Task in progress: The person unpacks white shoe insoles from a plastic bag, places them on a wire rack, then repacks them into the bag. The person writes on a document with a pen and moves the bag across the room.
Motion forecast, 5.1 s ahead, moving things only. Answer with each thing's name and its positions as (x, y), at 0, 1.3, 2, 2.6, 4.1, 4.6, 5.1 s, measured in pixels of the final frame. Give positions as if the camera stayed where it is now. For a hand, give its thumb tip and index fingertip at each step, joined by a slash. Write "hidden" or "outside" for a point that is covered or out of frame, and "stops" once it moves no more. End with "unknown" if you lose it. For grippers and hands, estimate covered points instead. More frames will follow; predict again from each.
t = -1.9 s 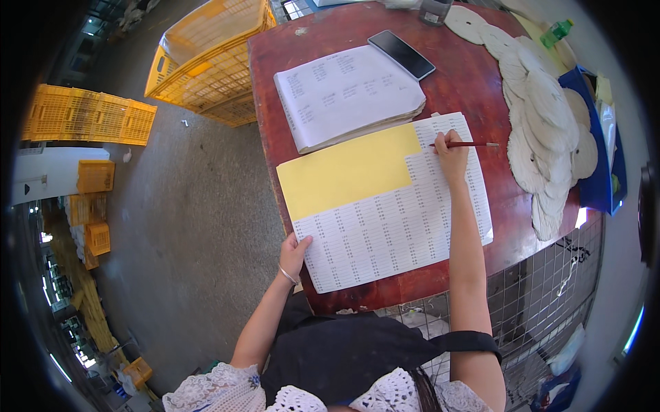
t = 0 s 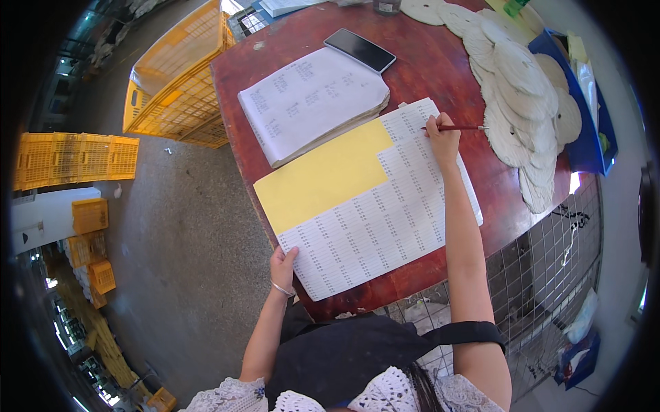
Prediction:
red pen: (454, 128) (470, 124) (430, 167) (430, 167) (453, 160) (466, 154) (468, 154)
right hand: (430, 117)/(433, 130) (447, 111)/(448, 126) (401, 158)/(408, 170) (403, 158)/(411, 168) (426, 150)/(433, 162) (444, 143)/(448, 156) (445, 143)/(449, 156)

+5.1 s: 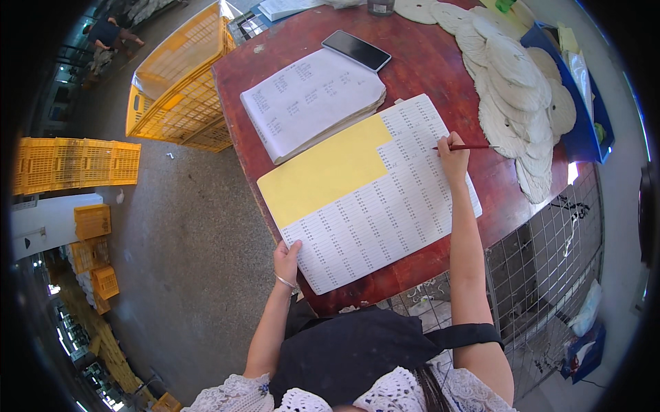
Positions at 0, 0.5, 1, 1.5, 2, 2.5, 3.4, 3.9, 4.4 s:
red pen: (464, 147) (466, 144) (477, 144) (476, 145) (481, 140) (365, 63) (399, 249) (345, 238) (346, 234)
black smartphone: (357, 50) (357, 50) (357, 50) (357, 50) (357, 50) (350, 46) (325, 100) stops
right hand: (442, 137)/(446, 150) (446, 136)/(449, 148) (456, 132)/(457, 145) (456, 131)/(458, 144) (459, 121)/(459, 135) (357, 65)/(367, 43) (374, 227)/(373, 228) (316, 231)/(325, 239) (321, 229)/(329, 237)

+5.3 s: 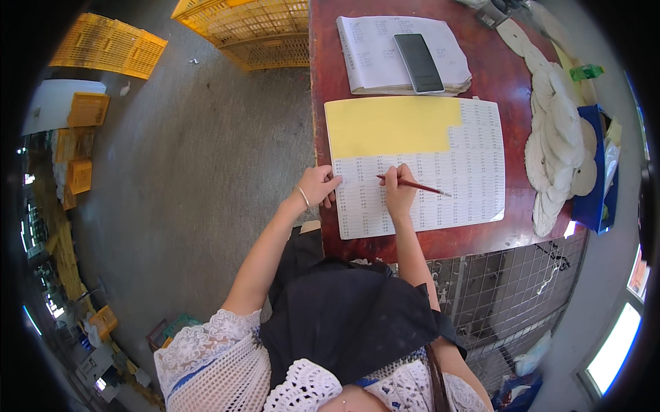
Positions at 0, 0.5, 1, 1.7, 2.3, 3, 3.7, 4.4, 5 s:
red pen: (414, 184) (402, 184) (405, 184) (421, 182) (422, 183) (437, 182) (440, 182) (438, 184) (456, 185)
right hand: (388, 167)/(388, 181) (377, 171)/(383, 183) (379, 170)/(384, 183) (398, 168)/(400, 180) (399, 167)/(404, 181) (416, 167)/(418, 180) (421, 167)/(422, 181) (418, 169)/(419, 181) (436, 167)/(436, 180)

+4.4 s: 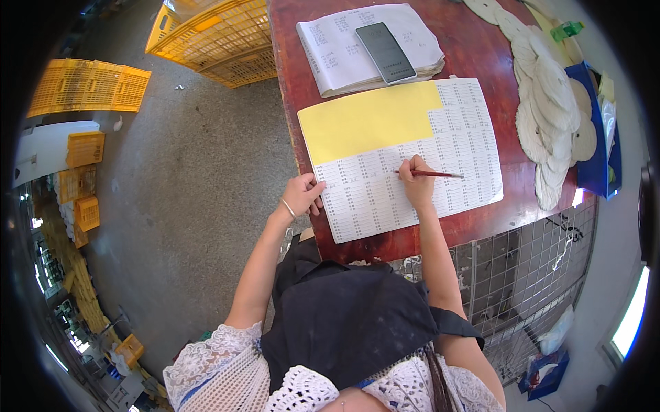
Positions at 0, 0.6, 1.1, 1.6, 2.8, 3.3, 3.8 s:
red pen: (428, 173) (448, 171) (449, 172) (449, 171) (462, 165) (480, 164) (479, 164)
right hand: (405, 161)/(408, 173) (424, 156)/(425, 169) (425, 156)/(425, 168) (427, 155)/(427, 167) (441, 151)/(442, 164) (458, 150)/(457, 161) (457, 149)/(456, 161)

